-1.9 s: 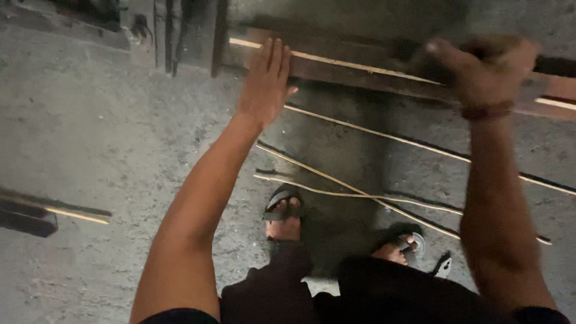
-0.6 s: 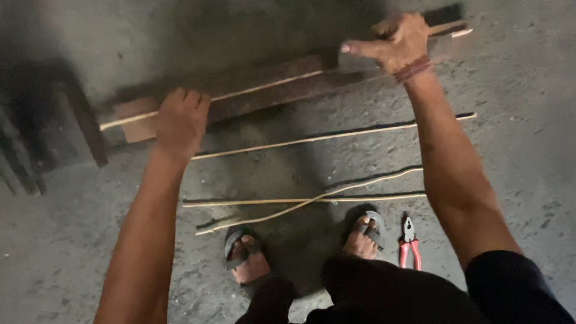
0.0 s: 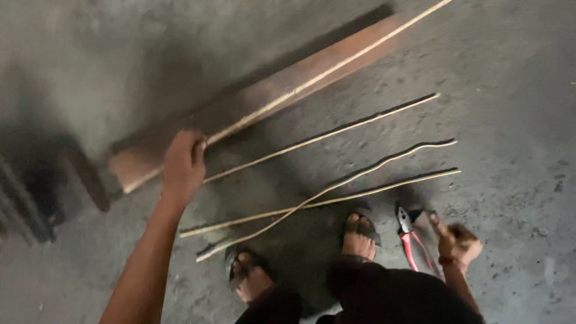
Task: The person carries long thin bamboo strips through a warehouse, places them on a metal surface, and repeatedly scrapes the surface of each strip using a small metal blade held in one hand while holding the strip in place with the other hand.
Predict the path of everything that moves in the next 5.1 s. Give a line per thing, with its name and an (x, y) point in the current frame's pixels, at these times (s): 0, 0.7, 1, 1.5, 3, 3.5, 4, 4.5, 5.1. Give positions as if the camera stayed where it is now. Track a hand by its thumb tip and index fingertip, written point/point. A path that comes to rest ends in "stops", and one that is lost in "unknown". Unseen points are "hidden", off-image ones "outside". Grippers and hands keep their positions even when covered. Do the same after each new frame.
long thin bamboo strip: (292, 94) (335, 120) (338, 125) (339, 144) (374, 169) (357, 190) (350, 157) (357, 180) (424, 151)
metal block scraping tool: (432, 229) (428, 261) stops
left hand: (199, 144)/(200, 139) (261, 169)/(262, 157) (305, 158)/(304, 150) (286, 205)/(284, 204) (260, 256)/(264, 253) (228, 277)/(230, 278) (315, 200)/(318, 200) (303, 243)/(303, 251) outside/(202, 316)
right hand: (436, 214)/(444, 227) (338, 117)/(326, 132) (409, 72)/(374, 81) (429, 47)/(411, 59) (418, 72)/(403, 79) (477, 125)/(451, 112) (439, 63)/(413, 76) (457, 67)/(427, 77) (444, 88)/(420, 93)

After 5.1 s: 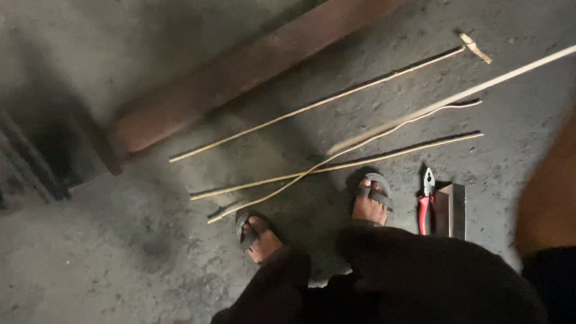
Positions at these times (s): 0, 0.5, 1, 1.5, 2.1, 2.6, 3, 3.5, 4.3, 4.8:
long thin bamboo strip: (450, 100) (334, 123) (313, 116) (307, 118) stops
wavy thin bamboo strip: (342, 153) (342, 153) (342, 153) (337, 134) (264, 58) (259, 39) (233, 42) (249, 40) (250, 15) (251, 21)
metal block scraping tool: (451, 211) (451, 211) (451, 211) (451, 211) (445, 186) (449, 190) (462, 198) (439, 80) outside outside
left hand: (218, 274)/(214, 262) (243, 174)/(244, 171) (224, 154)/(219, 151) (280, 180)/(279, 173) (229, 101)/(234, 89) (211, 90)/(209, 85) (208, 86)/(207, 82) (194, 90)/(188, 92) (190, 91)/(184, 90) (188, 91)/(182, 94)
right hand: (483, 21)/(453, 30) (448, 62)/(425, 72) (434, 67)/(433, 71) (383, 127)/(386, 122) (423, 182)/(449, 173) (433, 197)/(443, 194) (464, 185)/(466, 201) (457, 74)/(467, 95) (380, 33)/(411, 8) outside

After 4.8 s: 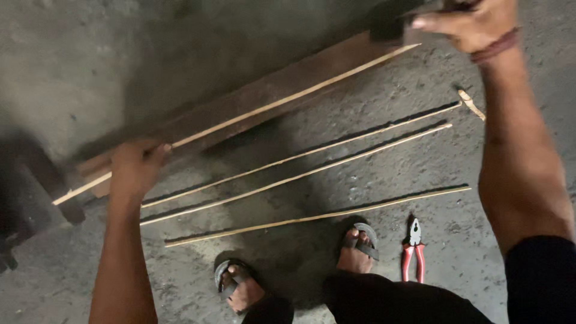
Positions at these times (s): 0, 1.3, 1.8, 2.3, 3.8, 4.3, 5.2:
wavy thin bamboo strip: (243, 117) (235, 114) (235, 111) (236, 114) (231, 111) (229, 109) (225, 117)
metal block scraping tool: (409, 27) (375, 56) (364, 44) hidden (401, 46) (394, 43) (216, 126)
left hand: (168, 144)/(162, 144) (181, 140)/(177, 133) (182, 139)/(177, 132) (178, 145)/(174, 138) (175, 138)/(174, 133) (169, 137)/(166, 130) (184, 150)/(180, 140)
right hand: (430, 25)/outside (387, 54)/(413, 49) (368, 38)/(386, 18) unknown

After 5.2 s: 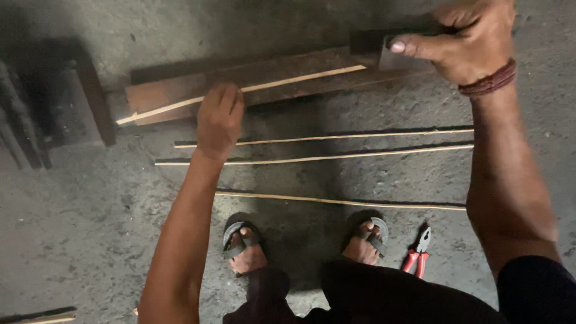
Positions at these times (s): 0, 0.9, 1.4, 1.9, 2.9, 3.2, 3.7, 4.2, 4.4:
wavy thin bamboo strip: (275, 84) (301, 78) (322, 78) outside (233, 81) (233, 85) (293, 89) (290, 90) (298, 95)
metal block scraping tool: (392, 50) (484, 41) (366, 190) (361, 189) (369, 96) (366, 92) (440, 84) (460, 79) (451, 78)
left hand: (237, 103)/(238, 92) (238, 112)/(240, 94) (286, 85)/(287, 80) outside (276, 82)/(277, 92) (269, 90)/(265, 89) (317, 84)/(313, 79) (298, 91)/(308, 85) (303, 99)/(312, 92)
right hand: (400, 41)/(459, 50) (490, 40)/(509, 23) (373, 188)/(378, 190) (365, 186)/(366, 172) (376, 86)/(400, 86) (373, 84)/(392, 87) (462, 69)/(470, 98) (473, 67)/(484, 85) (478, 63)/(498, 92)

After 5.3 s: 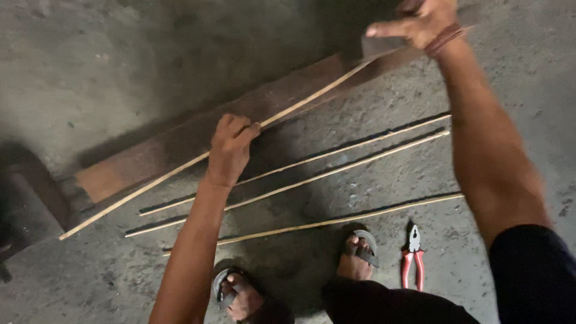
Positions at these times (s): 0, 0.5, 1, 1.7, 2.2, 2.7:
wavy thin bamboo strip: (243, 135) (225, 139) (229, 128) (218, 129) (240, 118) (241, 121)
metal block scraping tool: (383, 45) (377, 48) (362, 54) (344, 62) (376, 39) hidden
left hand: (250, 127)/(253, 125) (217, 145)/(221, 135) (221, 146)/(224, 130) (224, 140)/(224, 125) (233, 130)/(234, 126) (227, 135)/(230, 126)
right hand: (395, 28)/outside (375, 40)/(409, 12) unknown

